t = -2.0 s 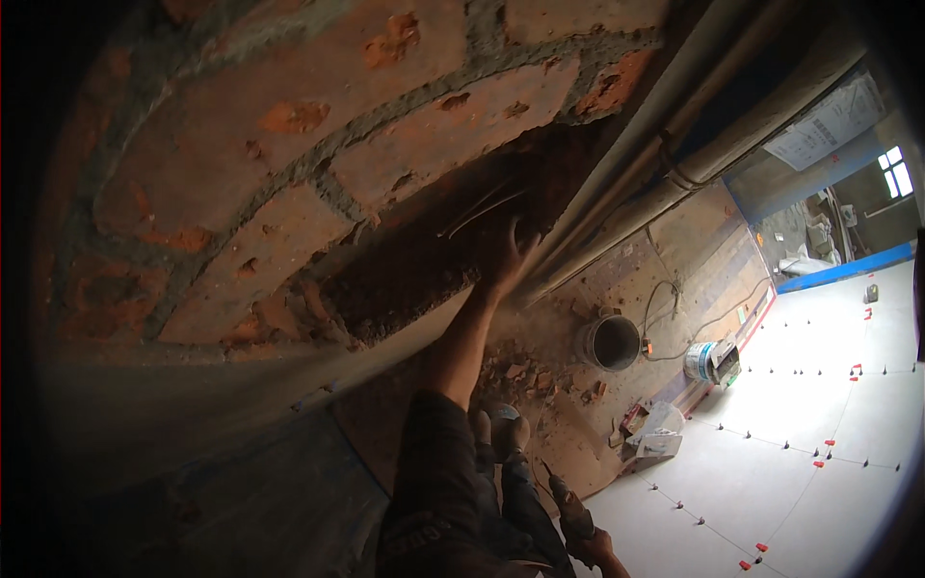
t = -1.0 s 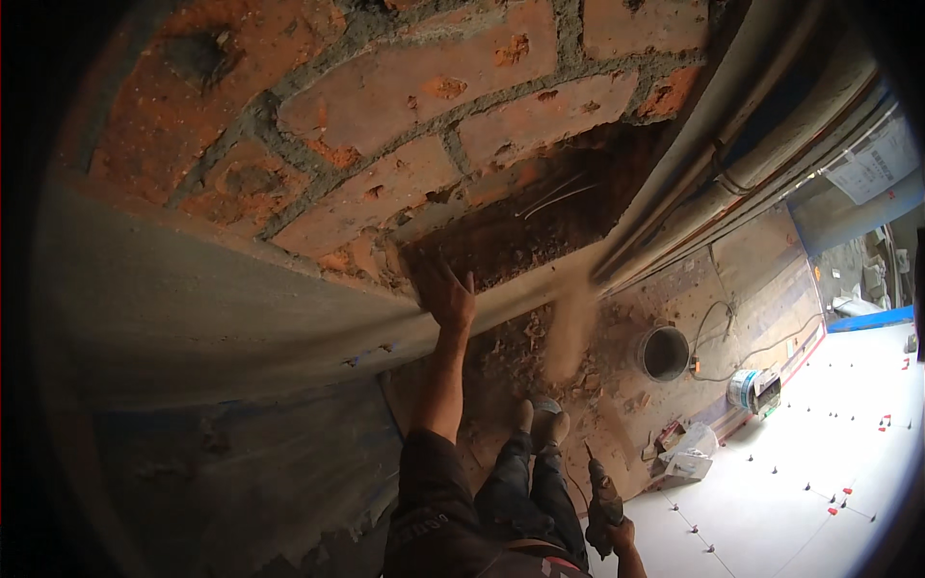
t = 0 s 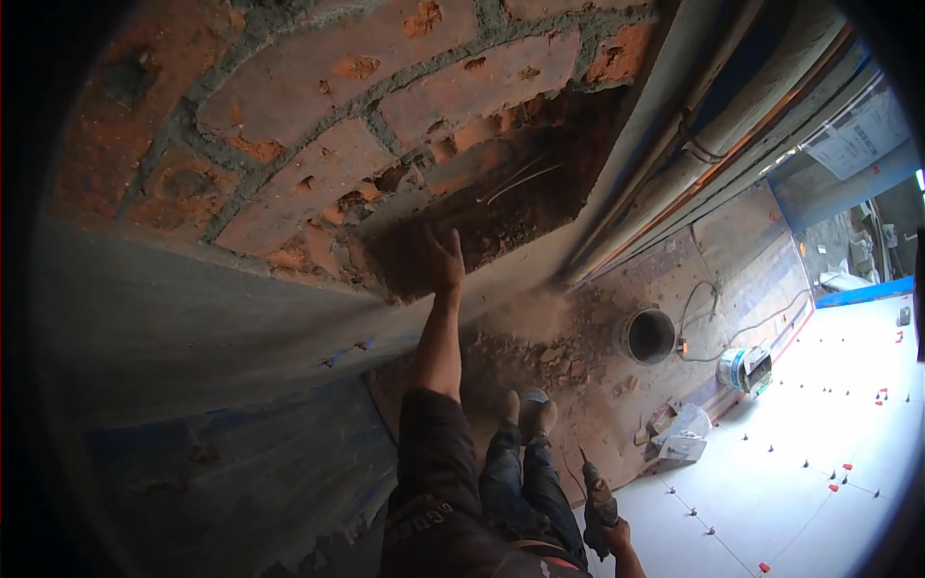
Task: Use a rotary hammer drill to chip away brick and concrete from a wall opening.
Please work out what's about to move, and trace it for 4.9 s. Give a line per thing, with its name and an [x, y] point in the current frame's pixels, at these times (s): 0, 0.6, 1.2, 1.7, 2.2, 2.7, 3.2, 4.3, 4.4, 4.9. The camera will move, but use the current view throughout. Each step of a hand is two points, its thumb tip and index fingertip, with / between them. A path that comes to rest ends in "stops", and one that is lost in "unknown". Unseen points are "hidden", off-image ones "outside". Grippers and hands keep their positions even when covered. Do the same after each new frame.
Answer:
rotary hammer drill: [600, 504] [601, 496] [601, 493] [599, 484] [599, 492] [595, 506] [606, 467] [598, 458] [594, 458] [614, 462]
left hand: [456, 231]/[425, 221] [500, 216]/[473, 206] [571, 253]/[555, 226] [498, 377]/[493, 368] [551, 208]/[527, 185] [590, 260]/[584, 235] [449, 460]/[436, 452] [428, 476]/[425, 474] [431, 472]/[426, 468] [527, 436]/[526, 437]
right hand: [596, 525]/[603, 519] [599, 515]/[607, 516] [593, 507]/[602, 515] [600, 505]/[609, 498] [596, 513]/[604, 511] [588, 528]/[592, 527] [571, 495]/[575, 496] [591, 487]/[601, 477] [589, 478]/[599, 468] [613, 480]/[619, 473]

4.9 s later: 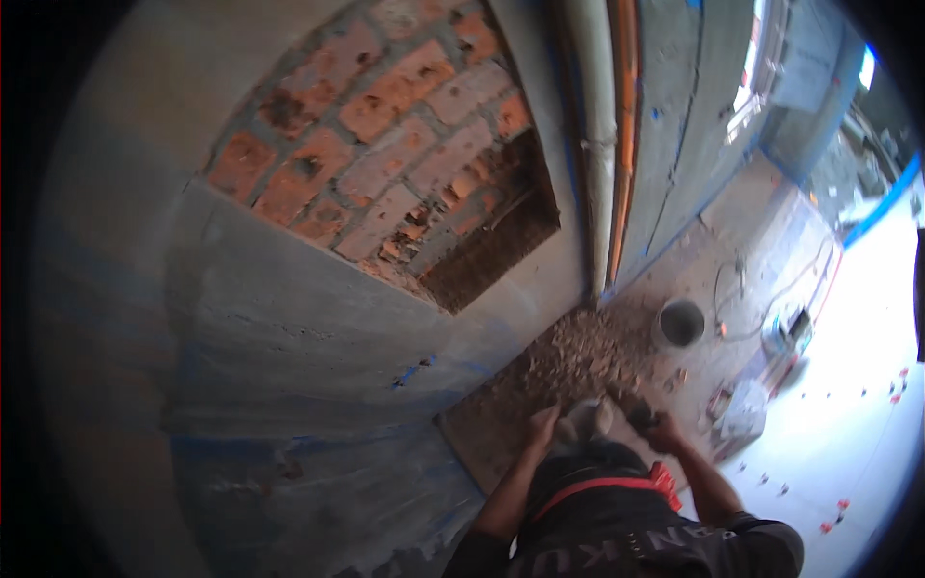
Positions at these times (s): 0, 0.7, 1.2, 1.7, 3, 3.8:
rotary hammer drill: [637, 413] [549, 377] [499, 356] [499, 349] [519, 321] [539, 368]
left hand: [556, 407]/[558, 412] [495, 354]/[538, 339] [435, 327]/[482, 310] [434, 322]/[480, 308] [451, 298]/[516, 290] [454, 344]/[544, 330]
right hand: [640, 429]/[646, 423] [580, 452]/[579, 419] [518, 439]/[520, 423] [499, 440]/[509, 427] [550, 381]/[557, 366] [564, 444]/[574, 416]

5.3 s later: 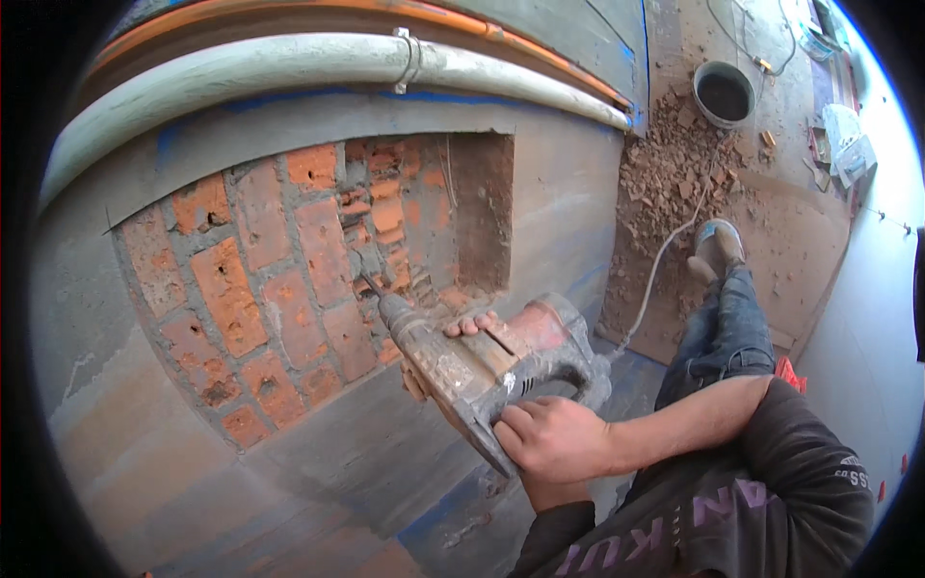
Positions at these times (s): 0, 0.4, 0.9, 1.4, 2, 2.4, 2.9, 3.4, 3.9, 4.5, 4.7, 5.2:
rotary hammer drill: [488, 368] [477, 379] [482, 269] [278, 380] [547, 375] [489, 355] [586, 331] [425, 271] [352, 249] [360, 263] [365, 266] [382, 262]
left hand: [454, 363]/[479, 299] [484, 312]/[486, 253] [418, 272]/[428, 228] [317, 329]/[321, 264] [463, 386]/[520, 327] [409, 364]/[445, 307] [515, 324]/[565, 288] [379, 304]/[393, 228] [328, 296]/[331, 221] [321, 320]/[333, 219] [321, 321]/[331, 224] [330, 302]/[342, 218]
right hand: [518, 451]/[519, 435] [496, 472]/[502, 458] [571, 324]/[565, 295] [367, 378]/[356, 344] [622, 430]/[611, 407] [546, 433]/[546, 415] [633, 386]/[632, 365] [444, 308]/[446, 267] [336, 279]/[343, 244] [323, 312]/[347, 292] [334, 308]/[360, 284] [347, 306]/[376, 280]

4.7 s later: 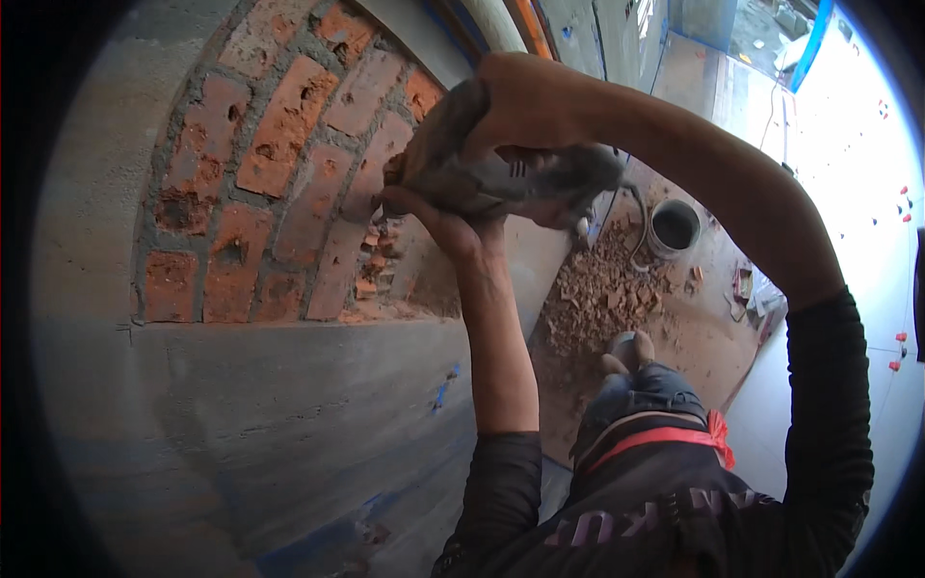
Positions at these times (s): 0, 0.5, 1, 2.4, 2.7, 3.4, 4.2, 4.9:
rotary hammer drill: [484, 169] [475, 184] [512, 244] [499, 230] [563, 332] [492, 339] [447, 296] [546, 325]
left hand: [380, 205]/[422, 145] [379, 205]/[421, 151] [450, 247]/[468, 220] [426, 240]/[450, 205] [547, 310]/[547, 307] [427, 331]/[467, 299] [376, 302]/[415, 262] [508, 308]/[509, 304]
right hand: [467, 170]/[502, 165] [459, 184]/[491, 181] [556, 257]/[551, 242] [531, 236]/[527, 215] [618, 344]/[614, 335] [538, 372]/[534, 348] [414, 375]/[419, 371] [577, 328]/[575, 327]

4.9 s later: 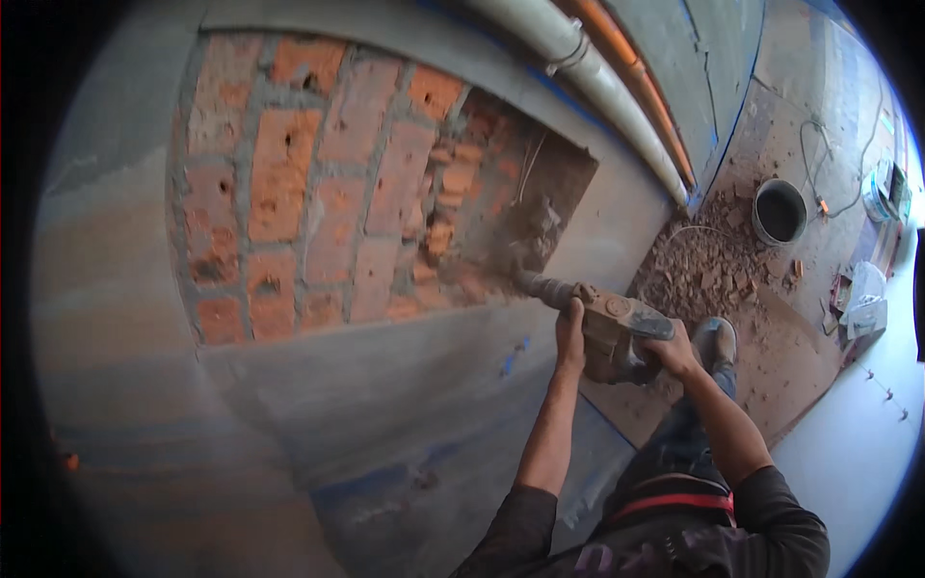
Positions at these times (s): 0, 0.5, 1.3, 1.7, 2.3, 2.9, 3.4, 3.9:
rotary hammer drill: [610, 325] [547, 357] [470, 377] [483, 348] [538, 369] [460, 350] [442, 336] [492, 319]
left hand: [572, 300]/[579, 291] [489, 357]/[533, 318] [402, 344]/[444, 320] [430, 335]/[467, 303] [481, 360]/[525, 327] [421, 346]/[445, 299] [417, 314]/[438, 269] [451, 320]/[477, 278]
right hand: [639, 337]/[639, 334] [588, 403]/[590, 378] [465, 448]/[471, 430] [505, 410]/[509, 385] [575, 422]/[574, 397] [497, 421]/[494, 395] [465, 390]/[454, 367] [544, 361]/[543, 335]

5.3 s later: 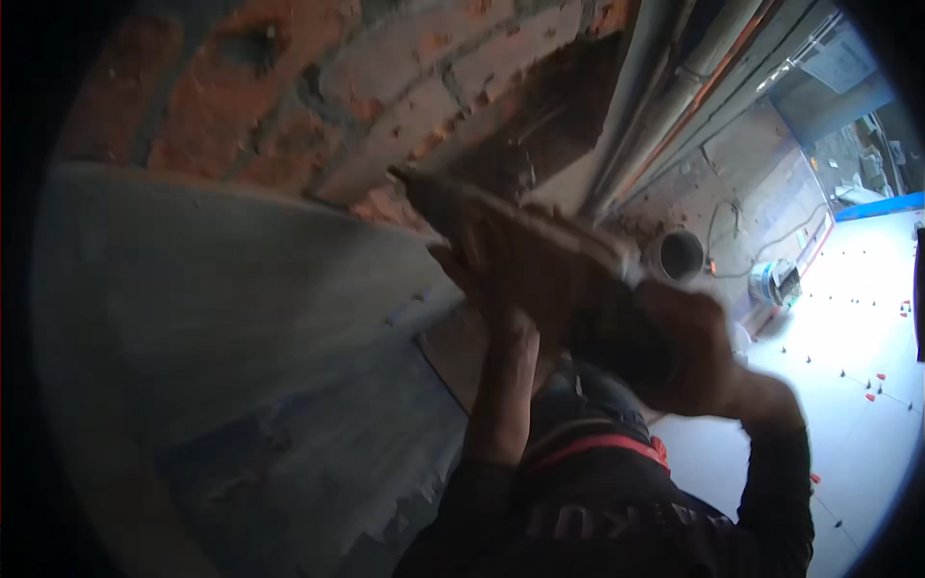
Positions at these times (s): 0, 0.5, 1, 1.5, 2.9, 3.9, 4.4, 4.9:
rotary hammer drill: [549, 275] [541, 195] [566, 249] [579, 308] [580, 269] [563, 237] [569, 305] [500, 254]
left hand: [435, 237]/[505, 189] [410, 210]/[448, 139] [495, 220]/[520, 197] [511, 278]/[552, 256] [491, 233]/[537, 210] [476, 212]/[512, 186] [504, 272]/[549, 257] [419, 223]/[469, 189]
right hand: [626, 351]/[642, 315] [588, 261]/[595, 182] [626, 291]/[631, 266] [623, 367]/[623, 341] [620, 321]/[623, 296] [606, 284]/[610, 257] [615, 361]/[615, 337] [556, 308]/[555, 283]

